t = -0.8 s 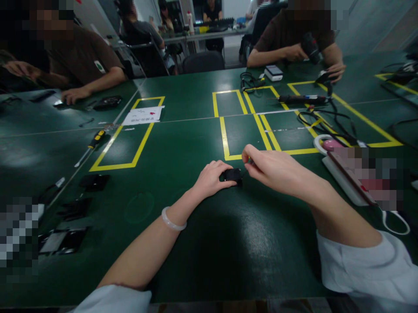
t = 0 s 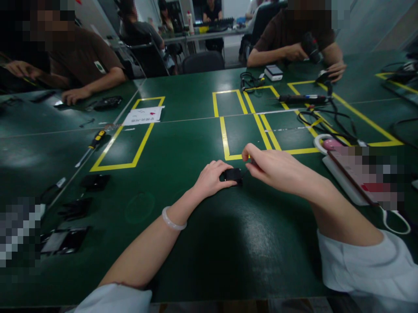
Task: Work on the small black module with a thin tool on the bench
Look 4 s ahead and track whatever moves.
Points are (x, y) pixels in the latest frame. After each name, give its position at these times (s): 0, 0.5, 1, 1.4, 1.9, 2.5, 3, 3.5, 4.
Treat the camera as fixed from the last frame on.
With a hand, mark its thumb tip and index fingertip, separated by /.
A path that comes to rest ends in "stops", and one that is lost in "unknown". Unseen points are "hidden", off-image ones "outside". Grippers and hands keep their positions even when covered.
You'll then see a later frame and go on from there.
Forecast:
right hand: (249, 164)/(245, 160) (248, 164)/(245, 158) (246, 164)/(248, 160) (246, 165)/(246, 160) (244, 166)/(246, 163) (240, 166)/(246, 165) (244, 164)/(248, 163) stops

